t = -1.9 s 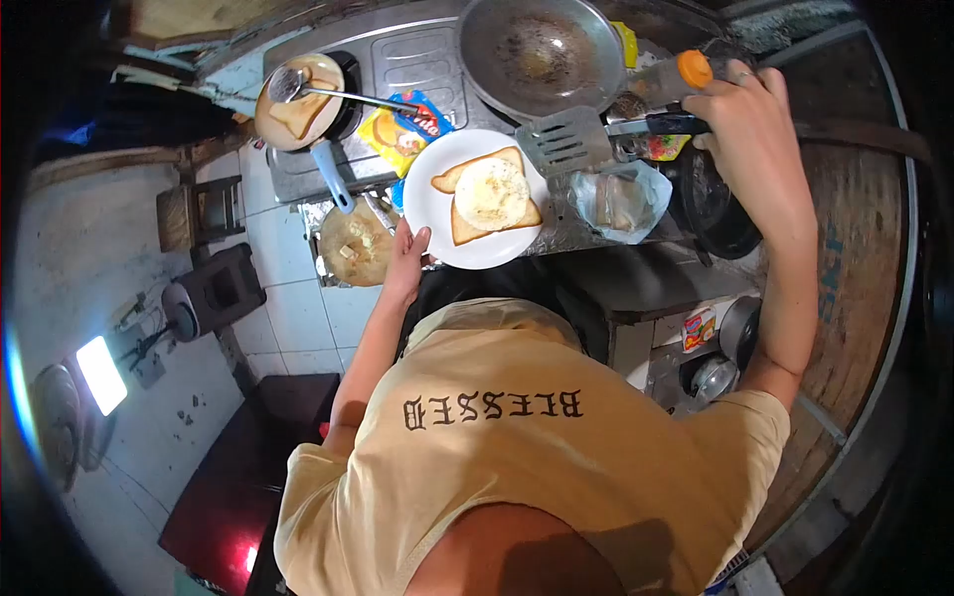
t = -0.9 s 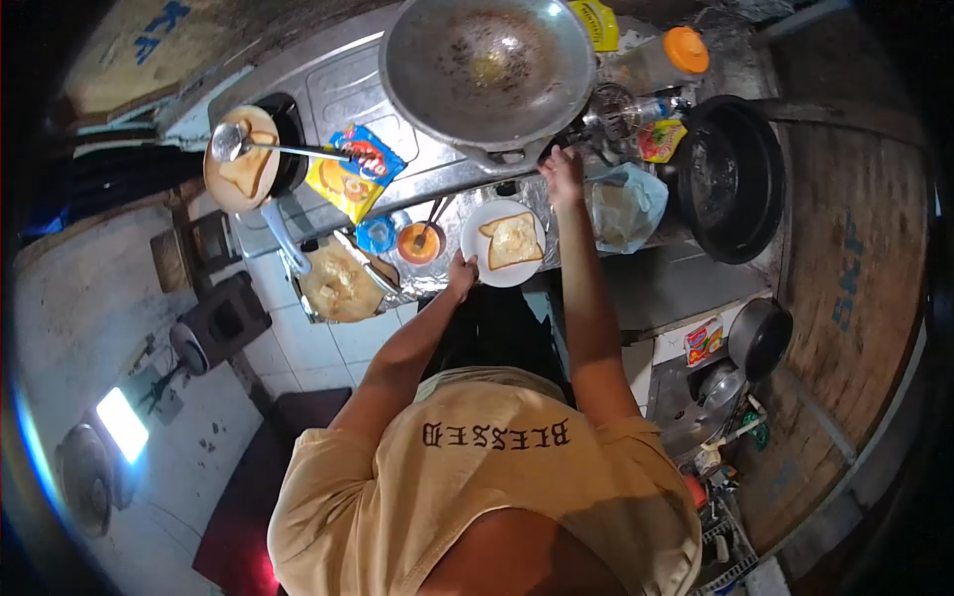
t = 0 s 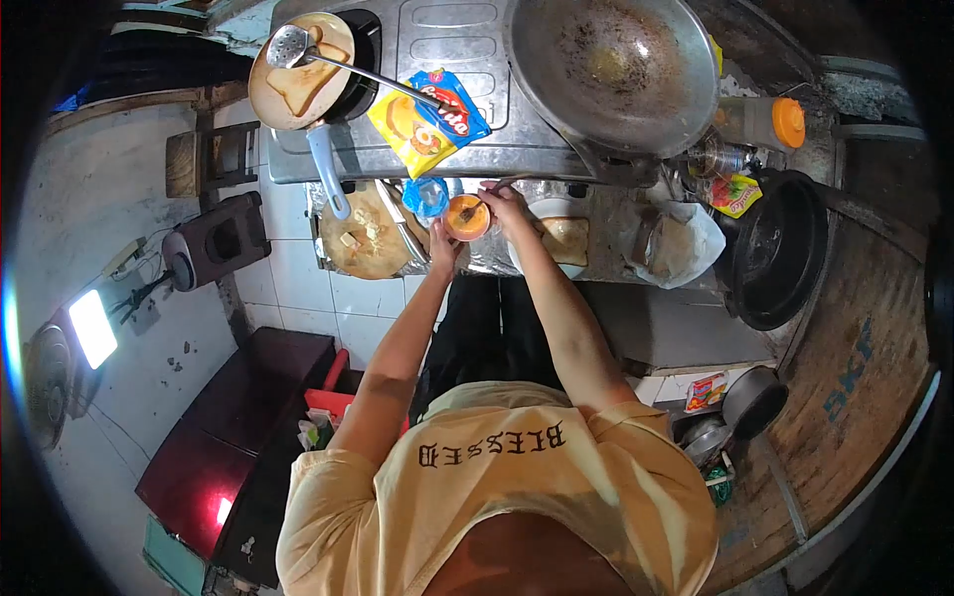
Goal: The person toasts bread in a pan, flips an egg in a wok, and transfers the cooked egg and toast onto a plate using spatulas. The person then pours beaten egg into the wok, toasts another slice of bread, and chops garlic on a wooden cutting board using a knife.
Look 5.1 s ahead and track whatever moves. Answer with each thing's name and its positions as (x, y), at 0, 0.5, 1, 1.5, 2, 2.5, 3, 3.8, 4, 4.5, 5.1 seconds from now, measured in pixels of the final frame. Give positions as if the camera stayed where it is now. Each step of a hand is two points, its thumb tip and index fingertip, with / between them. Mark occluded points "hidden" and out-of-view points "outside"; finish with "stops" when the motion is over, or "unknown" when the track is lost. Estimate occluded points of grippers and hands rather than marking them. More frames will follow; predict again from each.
small pink bowl: (467, 218) (469, 253) (522, 180) (592, 31) (587, 6) (596, 3) (604, 9) (625, 16) (647, 19) (687, 39) (711, 49)
metal fork: (480, 204) (491, 245) (560, 213) (651, 63) (661, 33) (669, 15) (687, 23) (709, 39) (711, 44) (716, 76) (729, 85)
left hand: (437, 220)/(441, 216) (437, 246)/(451, 234) (460, 157)/(481, 146) outside outside outside outside outside (682, 11)/outside (687, 72)/(720, 12) (705, 91)/(755, 32)
right hand: (479, 190)/(482, 183) (504, 233)/(494, 234) (639, 249)/(641, 242) (722, 74)/(712, 62) (708, 34)/(700, 30) (715, 35)/(711, 29) (729, 50)/(729, 43) (737, 74)/(732, 48) (739, 76)/(733, 50) (735, 125)/(739, 94) (745, 137)/(751, 113)

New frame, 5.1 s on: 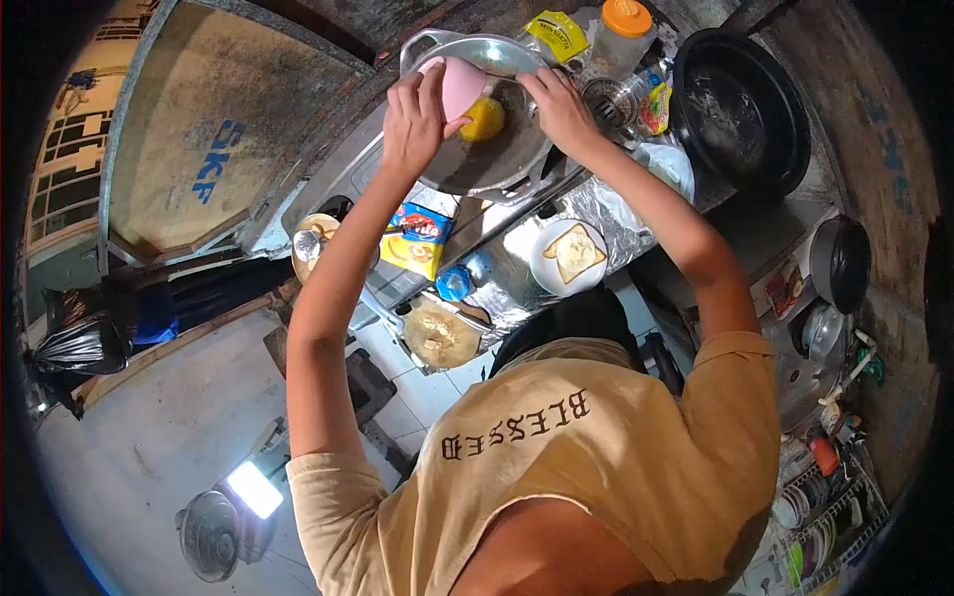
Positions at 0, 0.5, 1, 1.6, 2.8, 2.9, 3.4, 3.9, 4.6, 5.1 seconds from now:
small pink bowl: (458, 86) (454, 84) (447, 83) (445, 81) (415, 125) (418, 112) (434, 90) (400, 164) (501, 281) (493, 279)
metal fork: (504, 79) (497, 80) (498, 76) (492, 94) (492, 105) (478, 95) (508, 108) (482, 157) (504, 269) (482, 268)
left hand: (471, 118)/(439, 64) (470, 112)/(433, 61) (462, 109)/(426, 61) (461, 107)/(422, 60) (409, 124)/(383, 119) (421, 114)/(391, 97) (456, 106)/(414, 69) (393, 172)/(380, 163) (489, 292)/(500, 283) (488, 293)/(499, 281)
right hand: (539, 98)/(523, 82) (536, 99)/(513, 81) (538, 96)/(517, 79) (537, 98)/(517, 85) (519, 108)/(513, 100) (507, 99)/(497, 88) (541, 108)/(533, 103) (518, 165)/(514, 160) (510, 260)/(512, 259) (472, 262)/(475, 263)

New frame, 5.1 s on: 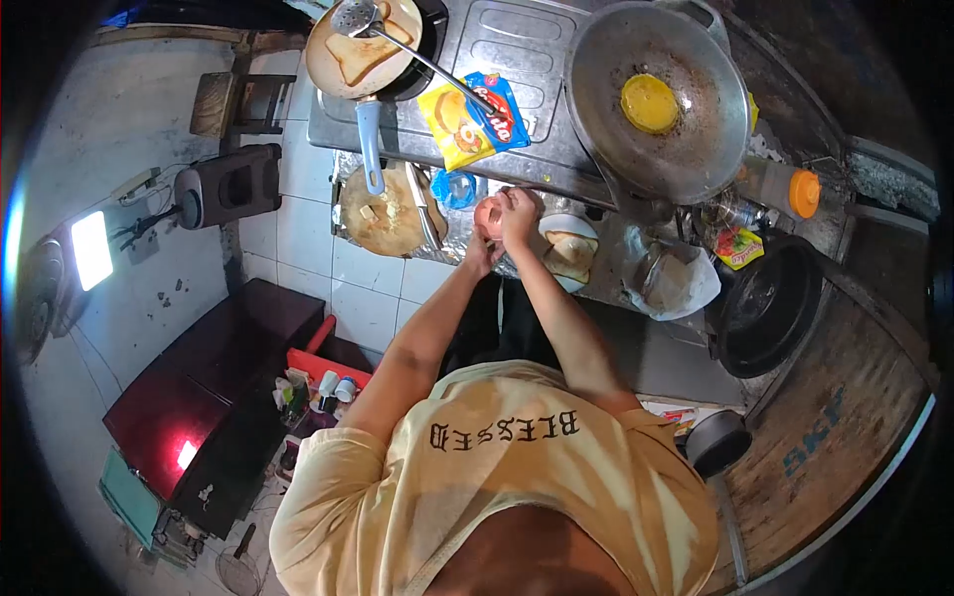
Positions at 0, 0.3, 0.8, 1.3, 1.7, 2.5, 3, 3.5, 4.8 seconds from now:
long steel slotted spoon: (420, 60) (420, 60) (370, 55) (325, 75) (306, 97) (336, 71) (355, 81) (364, 86) (391, 171)
plain toasted bread slice: (365, 52) (365, 52) (365, 52) (365, 52) (365, 52) (344, 43) (348, 33) (361, 32) (409, 39)
left hand: (474, 222)/(490, 218) (471, 222)/(493, 225) (390, 230)/(402, 229) (357, 154)/(379, 148) (364, 151)/(385, 149) (355, 154)/(374, 152) (351, 154)/(371, 152) (353, 155)/(373, 153) (329, 154)/(359, 155)
right hand: (500, 191)/(500, 194) (494, 194)/(502, 193) (452, 140)/(470, 106) (374, 105)/(370, 82) (344, 116)/(358, 116) (381, 67)/(391, 60) (412, 114)/(407, 95) (409, 129)/(402, 103) (425, 242)/(428, 212)

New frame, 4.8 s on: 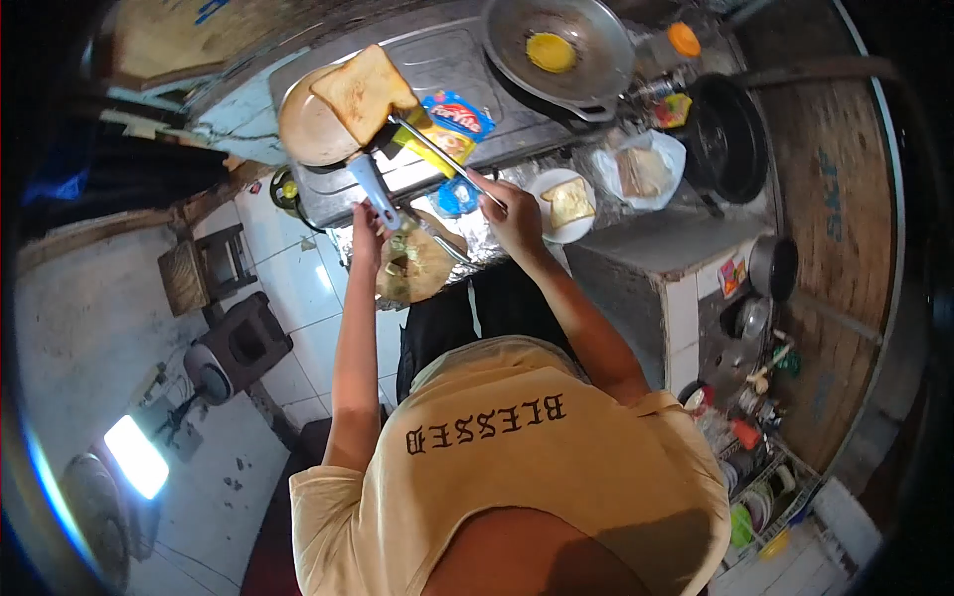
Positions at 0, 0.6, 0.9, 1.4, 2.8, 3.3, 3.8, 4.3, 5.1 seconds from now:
long steel slotted spoon: (440, 153) (611, 271) (613, 282) (615, 298) (598, 265) (603, 261) (633, 262) (630, 118) hidden
plain toasted bread slice: (365, 94) (554, 182) (564, 196) (578, 216) (547, 215) stops
left hand: (354, 203)/(376, 198) (474, 294)/(472, 294) (553, 293)/(551, 289) (571, 251)/(567, 250) (540, 242)/(533, 242) (537, 243)/(533, 244) (523, 275)/(524, 278) (457, 300)/(462, 298) (403, 303)/(400, 304)
right hand: (487, 200)/(476, 177) (624, 312)/(629, 293) unknown

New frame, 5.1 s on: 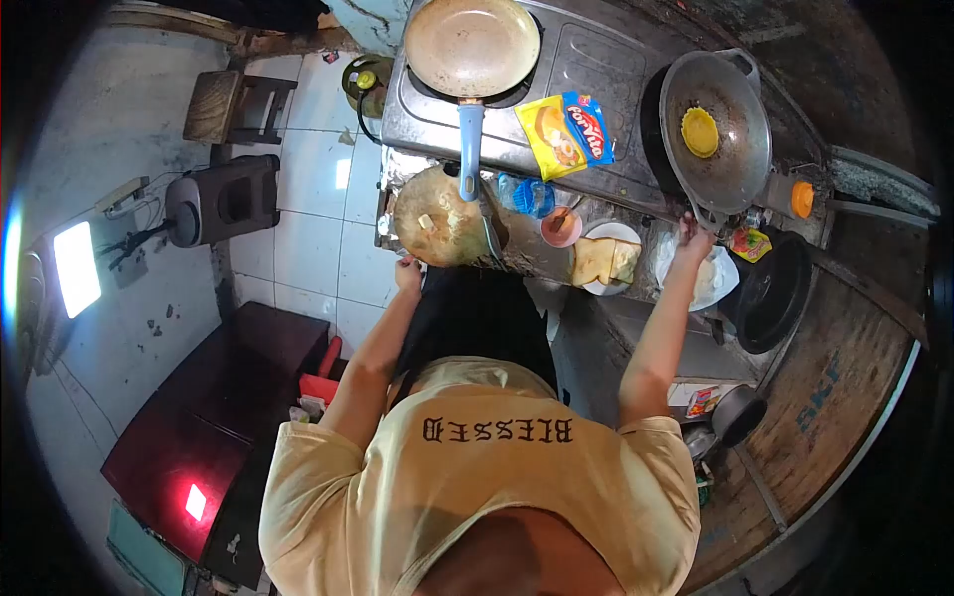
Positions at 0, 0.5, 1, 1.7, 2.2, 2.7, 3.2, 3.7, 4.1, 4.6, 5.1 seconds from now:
yellow and blue margarine packet: (565, 134) (560, 132) (564, 135) (524, 191) (525, 98) (526, 78) (529, 69) (557, 54) (567, 56) (571, 58) (563, 60)
left hand: (415, 259)/(412, 258) (431, 258)/(429, 255) (531, 182)/(527, 172) (499, 169)/(494, 163) (486, 60)/(487, 68) (472, 41)/(472, 50) (466, 31)/(466, 43) (488, 39)/(501, 45) (494, 53)/(502, 56) (507, 36)/(511, 39) (491, 47)/(506, 52)
right hand: (705, 218)/(705, 213) (572, 132)/(613, 124) (584, 121)/(591, 119) (520, 164)/(534, 156) (494, 59)/(504, 55) (486, 34)/(492, 31) (475, 27)/(488, 19) (489, 27)/(500, 16) (489, 31)/(490, 25) (512, 32)/(519, 25) (495, 36)/(500, 27)

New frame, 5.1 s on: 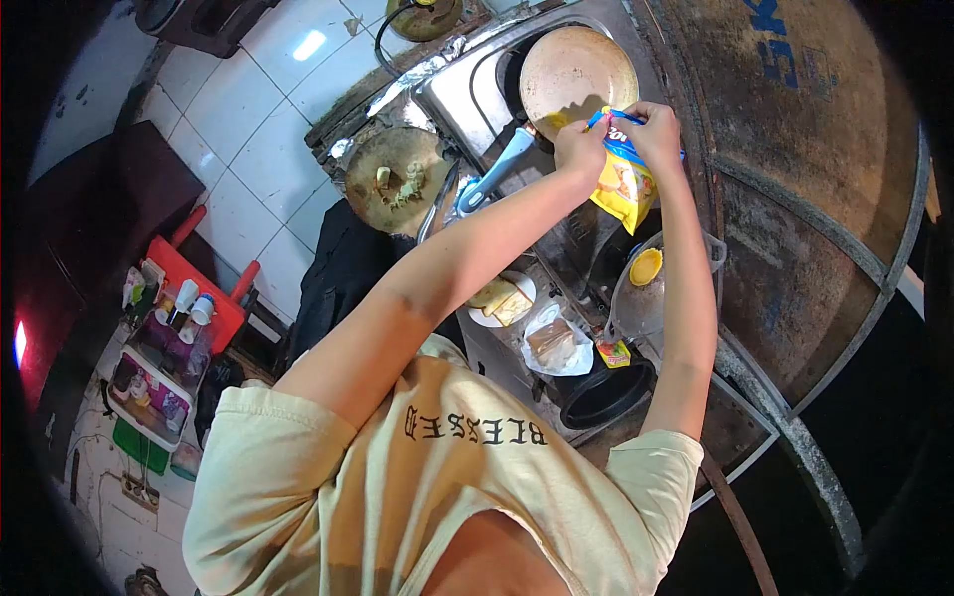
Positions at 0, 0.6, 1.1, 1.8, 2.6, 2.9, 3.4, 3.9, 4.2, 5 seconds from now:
yellow and blue margarine packet: (625, 168) (621, 172) (583, 210) (563, 230) stops
steel kitchen knife: (435, 206) (435, 206) (435, 206) (435, 206) (398, 234) (375, 225) (381, 215) stops
left hand: (601, 122)/(605, 134) (603, 139)/(611, 155) (557, 206)/(551, 203) (401, 245)/(407, 241) (375, 188)/(373, 175) (371, 196)/(378, 183) (377, 199)/(383, 191) (377, 199)/(379, 193) stops
right hand: (617, 122)/(623, 117) (616, 118)/(627, 117) (627, 190)/(625, 194) (598, 253)/(603, 257) (391, 239)/(400, 237) (366, 240)/(369, 237) stops

